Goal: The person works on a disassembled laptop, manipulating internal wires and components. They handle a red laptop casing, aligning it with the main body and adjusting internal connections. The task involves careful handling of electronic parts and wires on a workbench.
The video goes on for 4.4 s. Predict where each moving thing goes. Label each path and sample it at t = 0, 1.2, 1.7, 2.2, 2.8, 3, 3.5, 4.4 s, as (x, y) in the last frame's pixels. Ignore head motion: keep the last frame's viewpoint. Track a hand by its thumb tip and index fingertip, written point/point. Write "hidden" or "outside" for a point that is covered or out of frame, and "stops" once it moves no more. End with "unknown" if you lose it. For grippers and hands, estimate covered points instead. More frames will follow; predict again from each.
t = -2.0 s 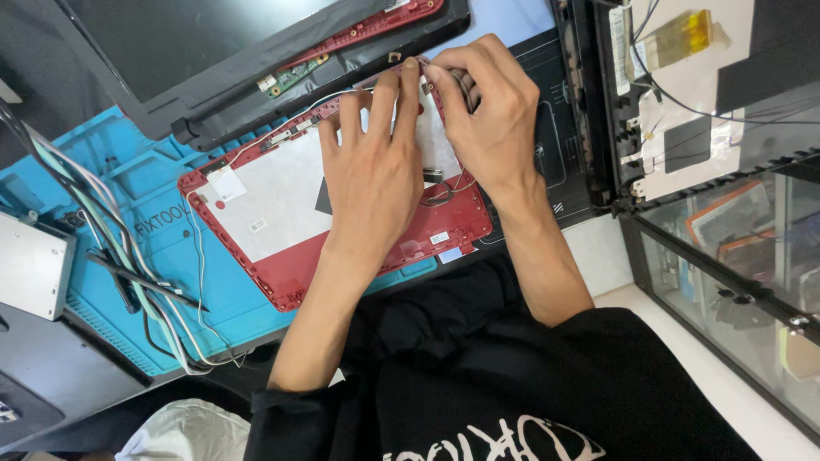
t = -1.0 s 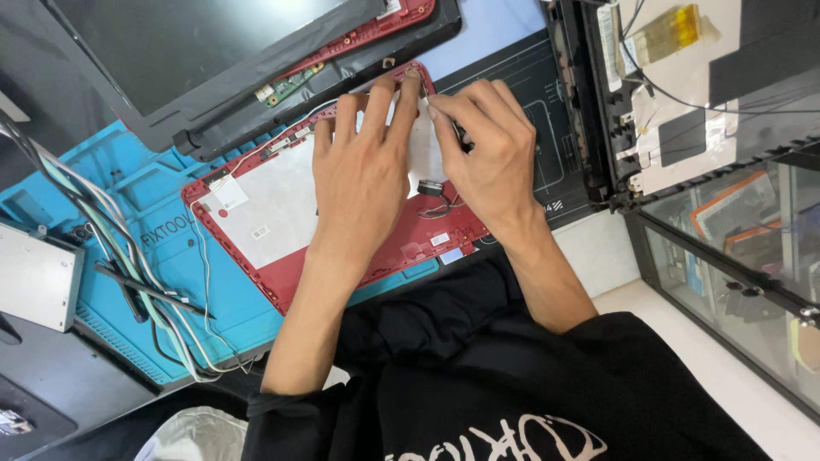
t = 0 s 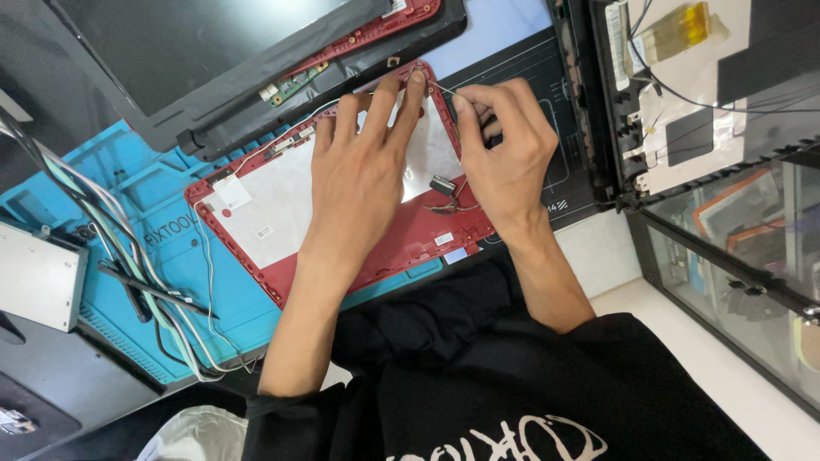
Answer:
thin display cable with connector: (452, 93) (443, 114) (444, 115) (444, 119) (441, 125) (439, 126) (443, 127) (447, 126)
left hand: (390, 146)/(414, 70) (390, 151)/(433, 87) (386, 166)/(429, 97) (383, 177)/(416, 101) (384, 171)/(425, 103) (380, 171)/(424, 105) (378, 171)/(432, 106) (389, 164)/(433, 98)
right hand: (461, 99)/(463, 90) (450, 126)/(453, 114) (451, 125)/(452, 115) (452, 128)/(453, 117) (450, 135)/(450, 127) (448, 136)/(448, 128) (451, 139)/(449, 127) (457, 131)/(459, 122)

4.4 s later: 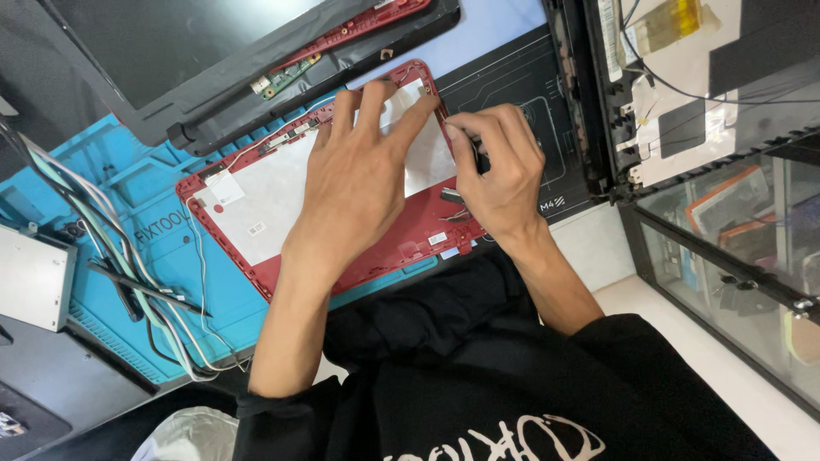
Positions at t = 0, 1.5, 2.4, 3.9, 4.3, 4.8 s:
thin display cable with connector: (445, 122) (439, 122) (445, 124) (455, 136) (454, 152) (449, 153)
left hand: (386, 160)/(430, 94) (375, 149)/(431, 99) (378, 159)/(426, 97) (376, 170)/(443, 116) (384, 174)/(446, 126) (391, 175)/(440, 136)
right hand: (455, 127)/(458, 118) (447, 133)/(444, 121) (460, 136)/(454, 124) (468, 146)/(467, 137) (462, 159)/(462, 149) (459, 165)/(457, 154)

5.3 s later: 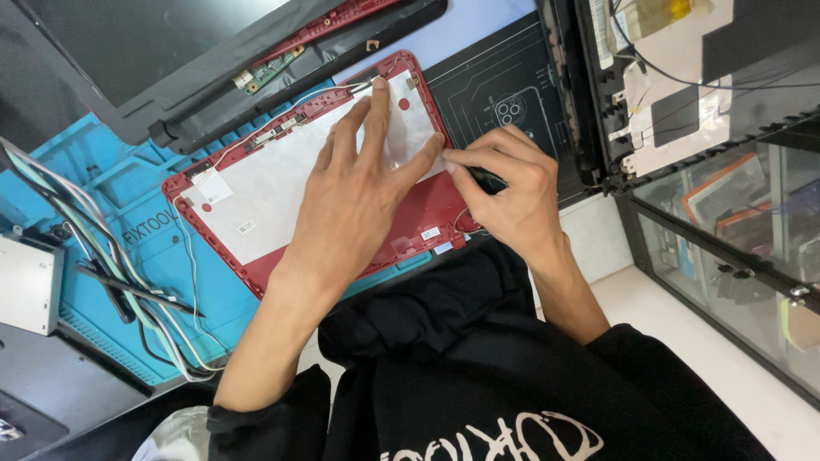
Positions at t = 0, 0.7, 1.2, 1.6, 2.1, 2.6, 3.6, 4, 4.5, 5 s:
thin display cable with connector: (443, 151) (446, 153) (451, 155) (454, 166) (454, 167) (458, 164) (460, 169) (462, 176) (462, 181) (468, 195)
left hand: (386, 175)/(434, 135) (379, 181)/(435, 141) (378, 186)/(440, 143) (380, 189)/(434, 147) (380, 195)/(441, 151) (377, 192)/(447, 153) (386, 194)/(450, 155) (376, 194)/(449, 151) (388, 199)/(456, 165) (396, 203)/(459, 172)
right hand: (454, 162)/(451, 150) (454, 166)/(450, 154) (463, 163)/(460, 151) (463, 176)/(461, 163) (463, 177)/(463, 165) (466, 172)/(469, 164) (467, 177)/(468, 165) (471, 189)/(471, 177) (469, 194)/(470, 178) (474, 212)/(477, 195)

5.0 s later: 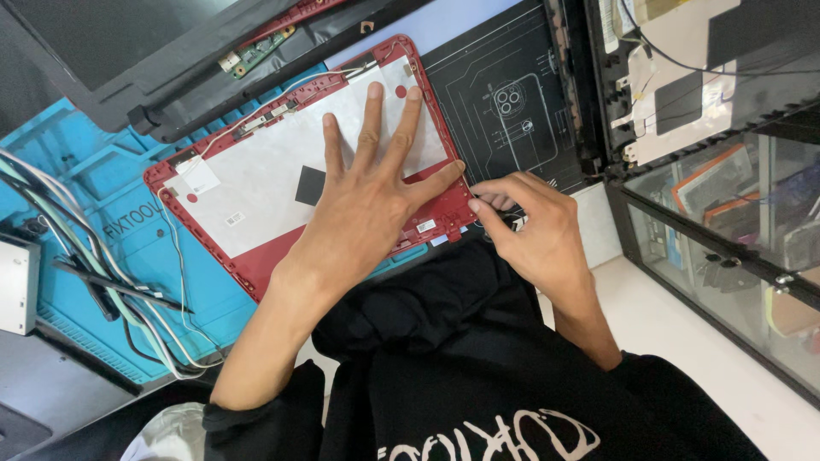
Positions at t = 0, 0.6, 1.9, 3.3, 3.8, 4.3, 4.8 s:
thin display cable with connector: (468, 186) (464, 190) (473, 192) (470, 205) (472, 206) stops
left hand: (394, 194)/(459, 162) (383, 196)/(455, 168) (399, 213)/(463, 183) (433, 231)/(457, 181) (429, 235)/(464, 190) (435, 242)/(469, 204) (418, 242)/(469, 201)
right hand: (473, 203)/(476, 186) (475, 210)/(473, 195) (485, 205)/(486, 196) (481, 221)/(480, 208) stops

